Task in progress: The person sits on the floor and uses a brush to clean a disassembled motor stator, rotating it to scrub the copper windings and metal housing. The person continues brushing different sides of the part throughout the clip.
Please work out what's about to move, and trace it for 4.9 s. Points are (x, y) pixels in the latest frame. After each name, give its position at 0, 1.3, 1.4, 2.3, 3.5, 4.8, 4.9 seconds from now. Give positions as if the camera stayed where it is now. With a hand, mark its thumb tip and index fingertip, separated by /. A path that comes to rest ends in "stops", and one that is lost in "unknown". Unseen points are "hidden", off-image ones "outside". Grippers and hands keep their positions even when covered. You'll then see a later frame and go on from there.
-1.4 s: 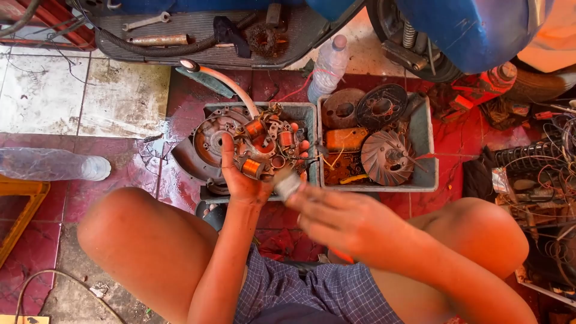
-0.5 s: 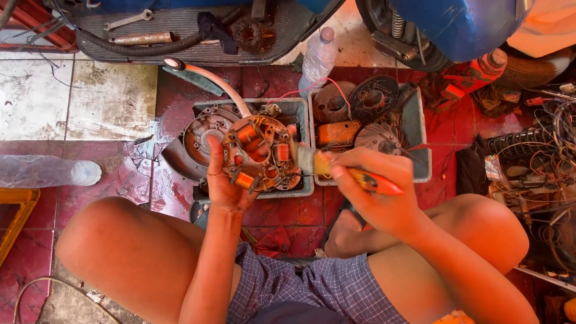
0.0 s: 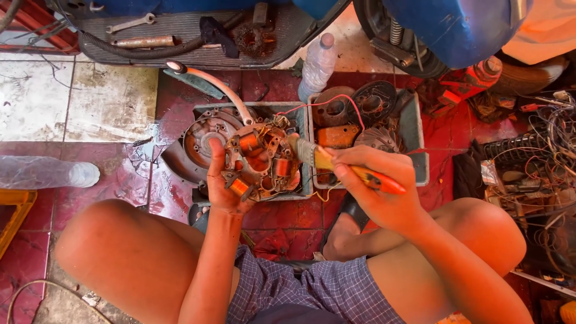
motor stator with copper coils: (260, 161) (270, 171) (273, 172) (279, 175) (285, 169) stops
paintbrush with yellow and orange handle: (342, 166) (346, 168) (344, 172) (345, 175) (331, 186) (339, 173) (324, 194)
left hand: (207, 140)/(261, 127) (227, 147)/(270, 140) (228, 147)/(269, 140) (244, 146)/(279, 147) (255, 141)/(287, 144) (261, 146)/(292, 147) (259, 143)/(285, 140)
right hand: (333, 165)/(333, 163) (336, 170)/(330, 170) (341, 178)/(335, 179) (333, 180)/(326, 176) (336, 202)/(320, 197) (336, 192)/(339, 189) (326, 217)/(329, 215)

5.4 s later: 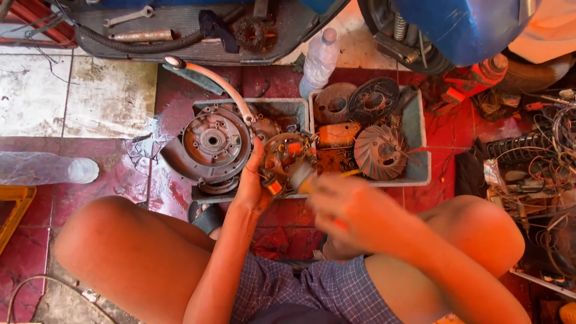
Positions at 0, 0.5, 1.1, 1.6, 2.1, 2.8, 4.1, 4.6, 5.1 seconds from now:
motor stator with copper coils: (287, 162) (287, 161) (292, 171) (294, 169) (288, 150) (256, 132) (260, 136) stops
paintbrush with yellow and orange handle: (318, 193) (315, 201) (316, 201) (319, 201) (320, 186) (302, 143) (332, 92) (357, 96) (347, 105)
left hand: (253, 137)/(284, 139) (249, 134)/(288, 140) (269, 137)/(302, 148) (270, 139)/(299, 147) (248, 119)/(280, 132) (215, 102)/(268, 103) (211, 109)/(268, 103) (217, 116)/(269, 107) (217, 109)/(280, 102)
right hand: (315, 214)/(318, 214) (319, 214)/(325, 222) (315, 213)/(310, 209) (318, 213)/(313, 210) (321, 202)/(306, 195) (305, 162)/(293, 144) (329, 109)/(322, 97) (357, 97)/(352, 91) (342, 107)/(340, 100)

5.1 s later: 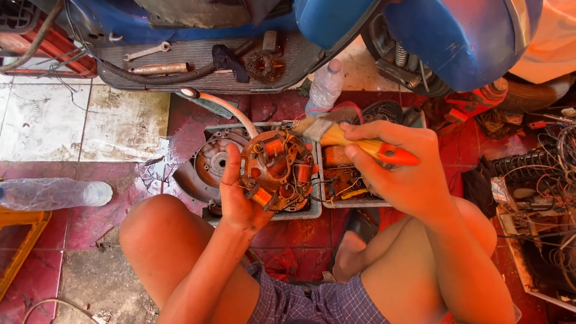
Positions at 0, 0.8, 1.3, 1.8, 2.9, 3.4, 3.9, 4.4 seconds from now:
paintbrush with yellow and orange handle: (355, 142) (359, 146) (356, 149) (360, 148) (350, 160) (339, 166) (344, 162) (334, 171)
left hand: (232, 145)/(290, 135) (233, 146)/(292, 137) (233, 146)/(290, 138) (233, 149)/(280, 141) (231, 147)/(271, 138) stops
right hand: (350, 145)/(348, 138) (353, 151)/(352, 151) (349, 152)/(349, 147) (354, 149)/(353, 152) (339, 163)/(338, 158) (343, 166)/(338, 166) (345, 161)/(341, 158) (331, 170)/(329, 152)

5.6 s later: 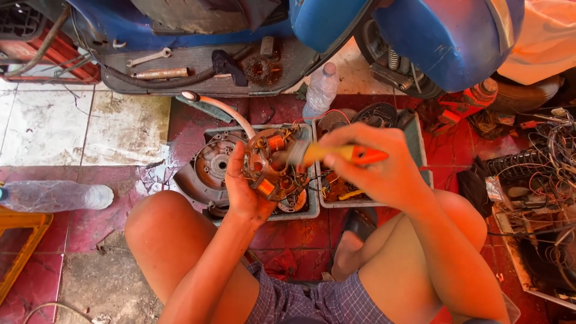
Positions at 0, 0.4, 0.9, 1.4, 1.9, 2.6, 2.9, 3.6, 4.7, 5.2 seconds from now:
motor stator with copper coils: (276, 163) (277, 164) (277, 164) (279, 169) (279, 165) (281, 166) (280, 165) (277, 167) (259, 155) (250, 154)
paintbrush with yellow and orange handle: (328, 155) (337, 147) (336, 144) (341, 147) (344, 138) (343, 145) (346, 143) (361, 149) (341, 149) (329, 161)
left hand: (236, 140)/(272, 135) (241, 139)/(275, 136) (240, 139)/(274, 136) (241, 143)/(273, 139) (244, 150)/(271, 138) (248, 147)/(279, 138) (252, 146)/(284, 142) (242, 146)/(274, 144) (221, 141)/(252, 125) (206, 143)/(244, 122)
right hand: (331, 158)/(324, 147) (330, 150)/(327, 138) (329, 147)/(327, 132) (333, 151)/(331, 134) (336, 142)/(336, 132) (335, 149)/(336, 141) (338, 145)/(341, 139) (360, 153)/(358, 155) (349, 132)/(338, 128) (332, 155)/(314, 149)

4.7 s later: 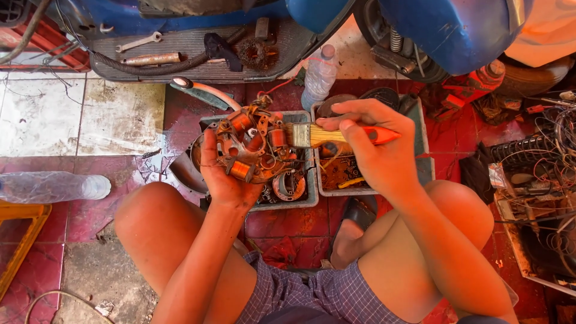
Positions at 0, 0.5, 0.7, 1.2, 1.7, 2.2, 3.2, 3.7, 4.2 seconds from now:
motor stator with copper coils: (251, 144) (242, 143) (238, 142) (237, 138) (236, 142) (257, 147) (261, 147) (272, 153) (282, 159)
paintbrush with yellow and orange handle: (337, 136) (325, 148) (317, 160) (339, 131) (305, 184) (325, 162) (314, 185) (319, 192) (320, 193)
left hand: (211, 130)/(243, 112) (194, 132)/(235, 109) (188, 137)/(229, 109) (190, 136)/(227, 109) (196, 145)/(225, 127) (215, 133)/(250, 122) (229, 137)/(254, 120) (229, 153)/(247, 140) (236, 156)/(257, 146)
right hand: (345, 118)/(333, 114) (327, 142)/(308, 136) (320, 155)/(302, 151) (348, 128)/(332, 118) (306, 194)/(292, 183) (320, 170)/(309, 156) (313, 195)/(303, 187) (309, 196)/(302, 195) (318, 198)/(306, 198)

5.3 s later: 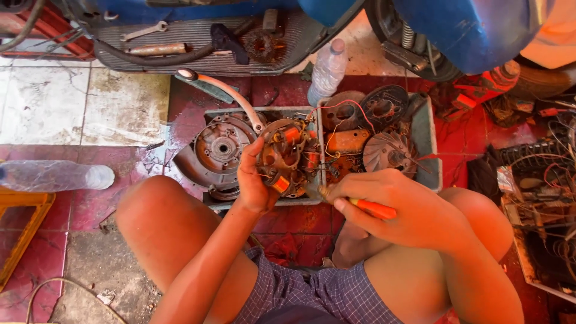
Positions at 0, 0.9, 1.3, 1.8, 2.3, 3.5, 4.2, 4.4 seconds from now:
motor stator with copper coils: (287, 155) (283, 149) (279, 147) (266, 142) stops
paintbrush with yellow and orange handle: (347, 199) (339, 192) (335, 197) (328, 192) (326, 191) (318, 200) (315, 194) (324, 181)
left hand: (260, 141)/(284, 128) (237, 138)/(281, 122) (240, 129)/(281, 118) (227, 129)/(256, 116) (228, 132)/(252, 122) stops
right hand: (338, 205)/(340, 213) (335, 199)/(325, 195) (331, 206)/(326, 203) (321, 202)/(315, 198) (319, 199)/(310, 195) (318, 215)/(304, 207) (317, 212)/(304, 201) (324, 197)/(315, 188)

